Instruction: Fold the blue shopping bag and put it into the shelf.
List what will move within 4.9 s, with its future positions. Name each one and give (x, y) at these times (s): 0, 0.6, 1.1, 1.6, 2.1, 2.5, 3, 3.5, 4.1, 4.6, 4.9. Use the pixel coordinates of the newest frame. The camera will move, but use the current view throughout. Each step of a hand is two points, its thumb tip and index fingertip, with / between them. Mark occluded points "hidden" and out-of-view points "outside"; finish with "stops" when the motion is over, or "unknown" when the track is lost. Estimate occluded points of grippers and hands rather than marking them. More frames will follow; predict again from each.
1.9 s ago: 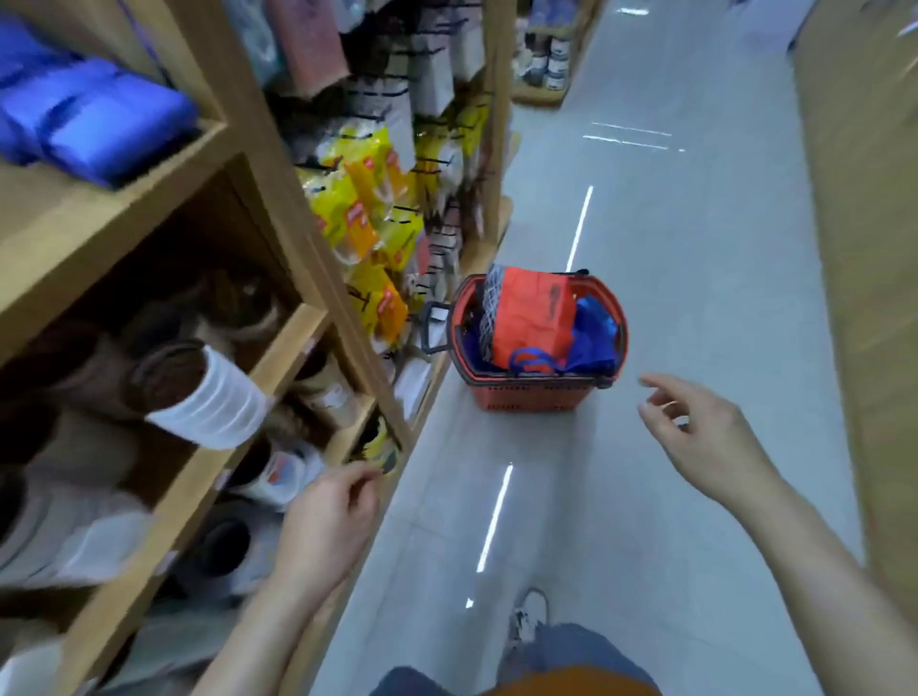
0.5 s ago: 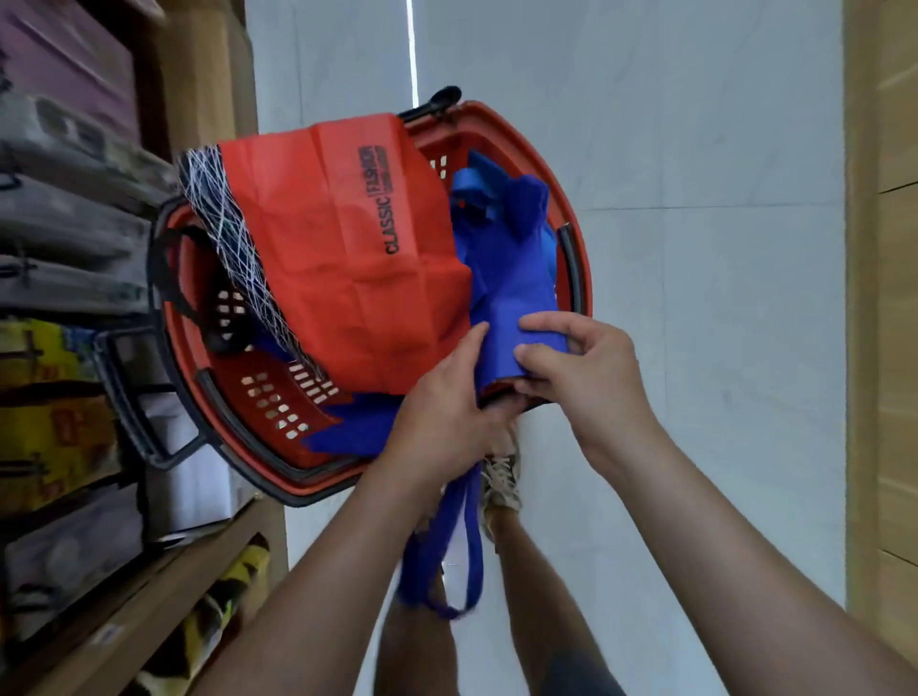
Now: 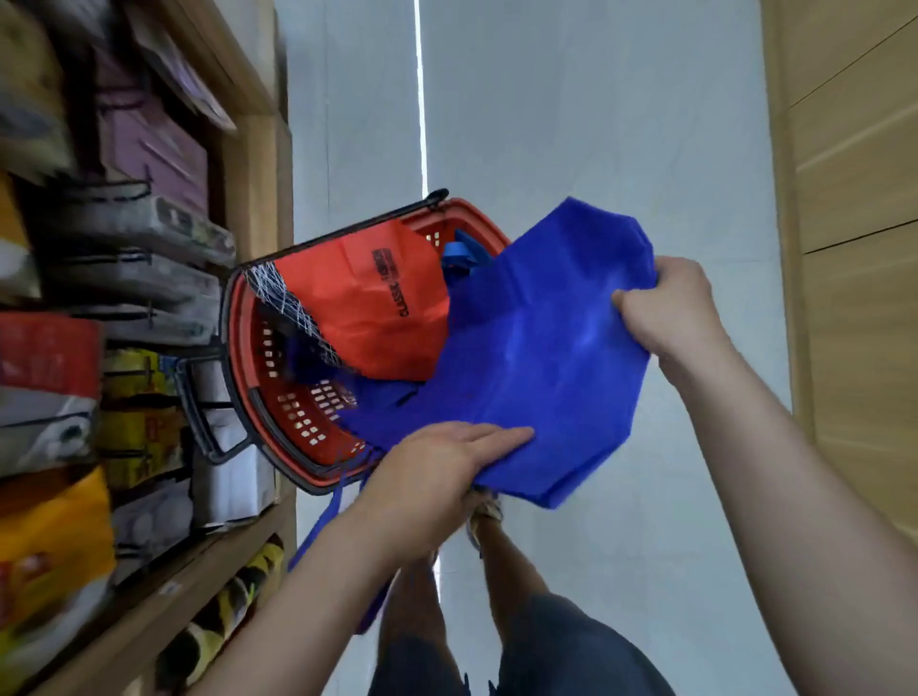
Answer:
blue shopping bag: (531, 359) (835, 634) hidden hidden hidden hidden hidden hidden hidden hidden hidden
left hand: (491, 485)/(536, 420) (503, 362)/(407, 401) unknown
right hand: (631, 303)/(625, 304) (589, 406)/(680, 446) unknown

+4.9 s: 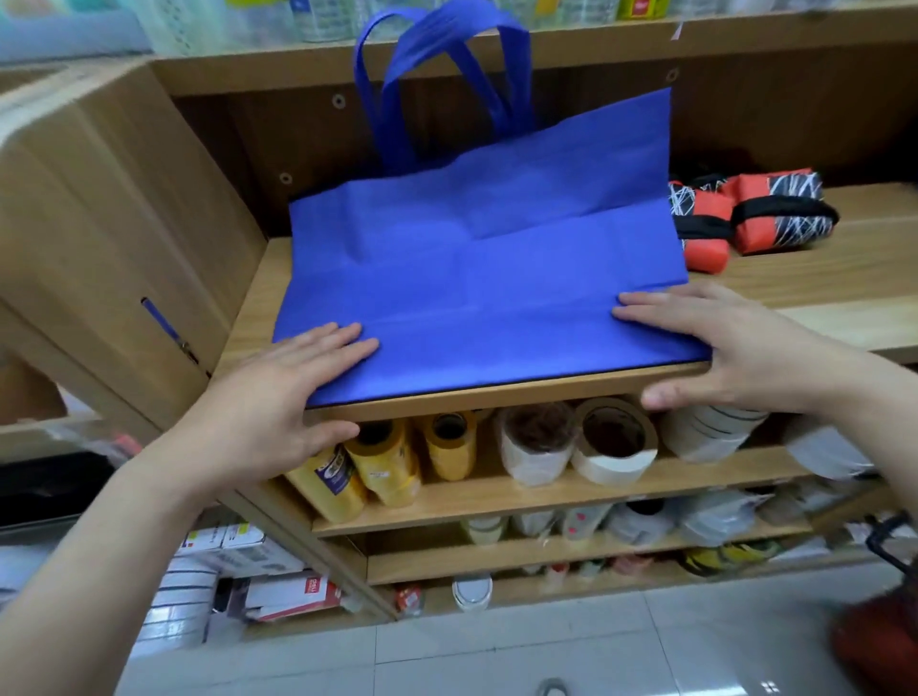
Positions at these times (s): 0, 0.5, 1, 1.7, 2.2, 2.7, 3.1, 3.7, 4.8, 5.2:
blue shopping bag: (488, 280) (498, 293) (503, 309) (514, 312) (487, 324) (498, 331) (499, 354) (508, 312) (465, 251) (469, 290)
left hand: (370, 433)/(378, 335) (301, 369)/(317, 355) (316, 352)/(280, 283) (299, 384)/(326, 364) (273, 330)/(237, 321) (330, 361)/(333, 297) (232, 480)/(348, 396) (416, 539)/(406, 465) (460, 306)/(445, 295) (463, 330)/(473, 285)
right hand: (634, 391)/(609, 311) (699, 309)/(688, 314) (683, 302)/(710, 259) (718, 340)/(707, 329) (726, 300)/(736, 294) (651, 298)/(665, 284) (631, 311)/(673, 274) (544, 230)/(561, 178) (494, 335)/(483, 302) (497, 322)/(505, 262)

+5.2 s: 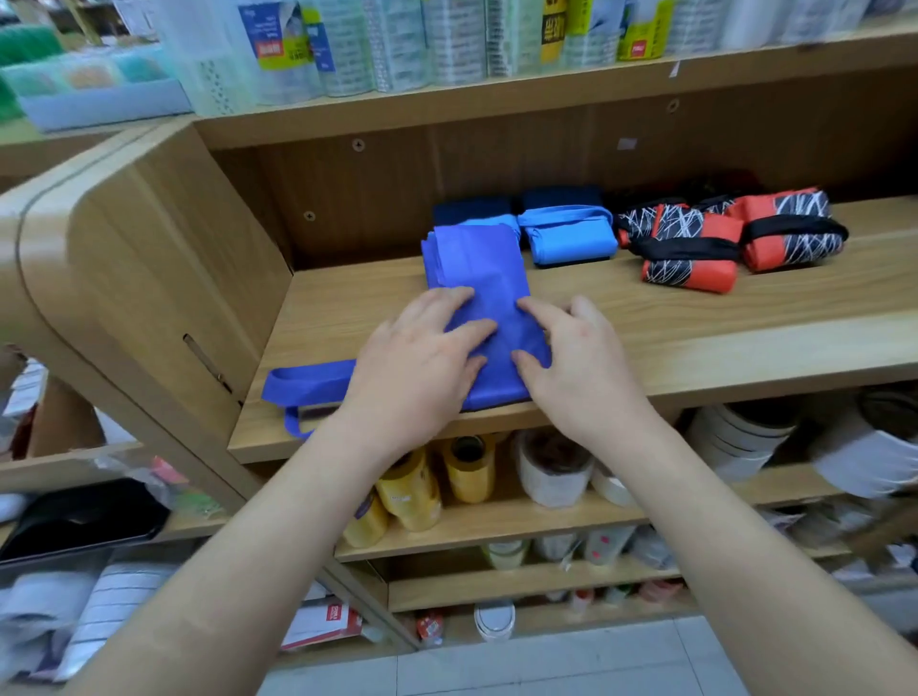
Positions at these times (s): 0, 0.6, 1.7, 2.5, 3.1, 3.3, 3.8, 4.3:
blue shopping bag: (485, 316) (501, 364) (506, 330) (559, 330) (600, 338) (608, 334) (584, 308) (600, 365)
left hand: (480, 355)/(489, 311) (462, 484)/(489, 368) (504, 328)/(488, 294) (360, 329)/(366, 305) (401, 458)/(419, 381) (418, 440)/(394, 433) (351, 182)/(456, 217) (426, 275)/(444, 249)
right hand: (512, 346)/(519, 288) (492, 333)/(495, 241) (537, 268)/(528, 271) (547, 347)/(551, 305) (584, 341)/(575, 321) (594, 338)/(587, 317) (585, 331)/(490, 187) (540, 336)/(505, 325)

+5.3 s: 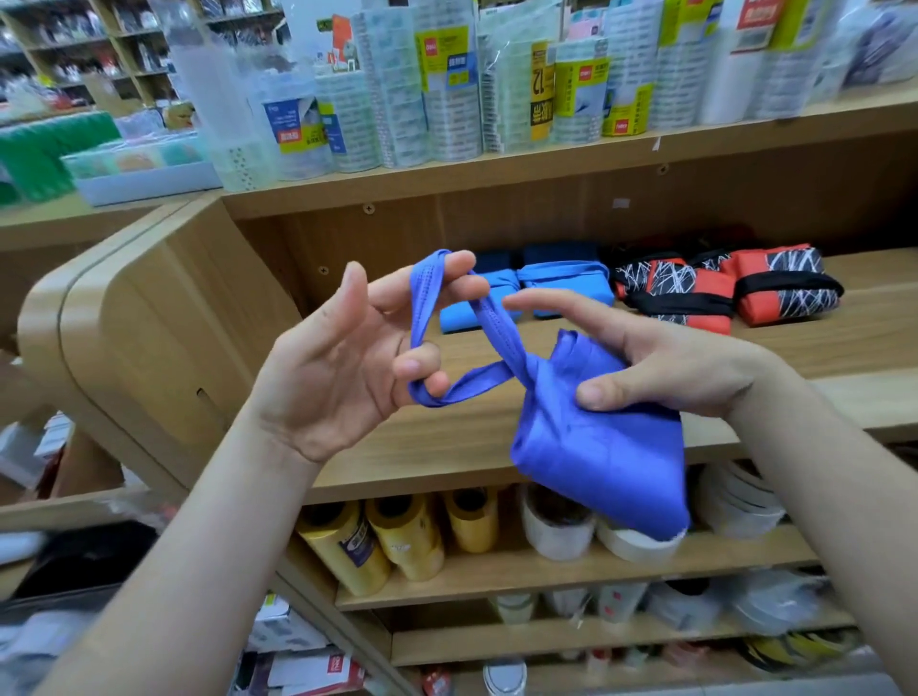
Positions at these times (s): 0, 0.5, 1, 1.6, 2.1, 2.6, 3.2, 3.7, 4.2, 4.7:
blue shopping bag: (602, 438) (563, 381) (580, 389) (615, 404) (590, 364) (586, 349) (574, 327) (566, 315) (553, 312) (534, 390)
left hand: (380, 265)/(479, 274) (441, 287)/(465, 286) (469, 357)/(494, 319) (477, 254)/(506, 264) (565, 419)/(565, 337) (548, 384)/(540, 341) (528, 357)/(522, 328) (536, 367)/(534, 354) (543, 370)/(523, 372) (552, 405)/(540, 352)
right hand: (573, 408)/(507, 313) (551, 384)/(523, 354) (546, 391)/(530, 332) (611, 364)/(565, 333) (579, 336)/(553, 317) (568, 346)/(555, 308) (566, 316)/(555, 291) (548, 305)/(583, 284) (576, 271)/(567, 290) (548, 302)/(533, 317)

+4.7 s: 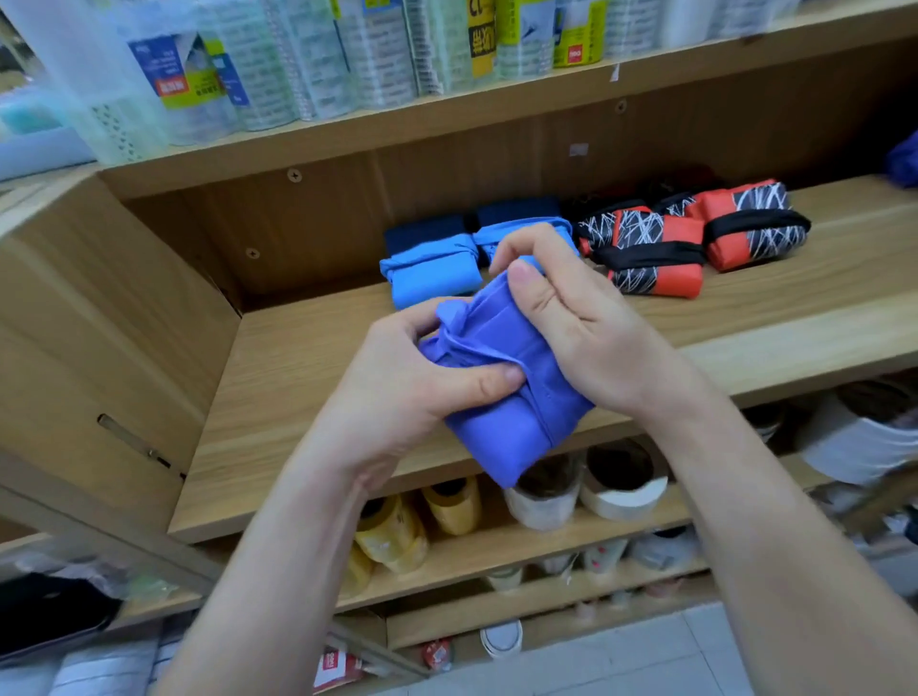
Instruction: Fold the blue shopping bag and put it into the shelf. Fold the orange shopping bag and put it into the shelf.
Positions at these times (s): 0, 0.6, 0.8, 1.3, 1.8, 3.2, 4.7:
blue shopping bag: (505, 373) (699, 459) (826, 454) outside outside (863, 181) (863, 181)
left hand: (527, 385)/(508, 326) (697, 371)/(663, 345) (799, 360)/(838, 379) outside outside/(907, 171) outside outside
right hand: (511, 266)/(496, 285) (749, 500)/(756, 390) (899, 469)/(909, 368) outside outside outside outside

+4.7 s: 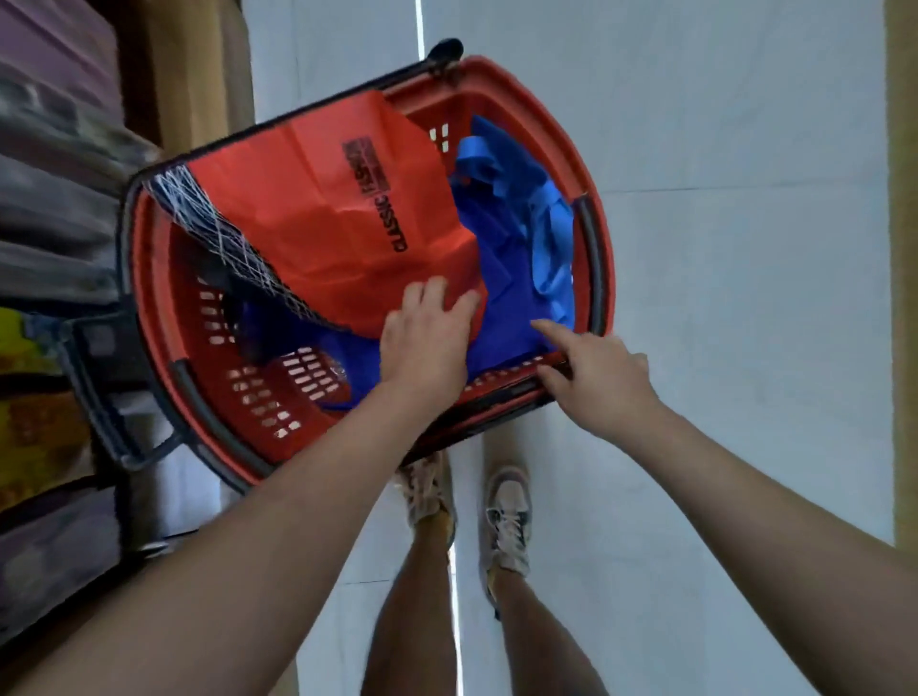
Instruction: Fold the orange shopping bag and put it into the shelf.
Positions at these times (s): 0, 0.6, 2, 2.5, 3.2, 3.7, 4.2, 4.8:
orange shopping bag with black patterned trim: (333, 218) (353, 226) hidden hidden hidden hidden hidden hidden
left hand: (451, 339)/(473, 289) (426, 273)/(423, 290) unknown
right hand: (539, 362)/(535, 318) (466, 327)/(531, 229) unknown

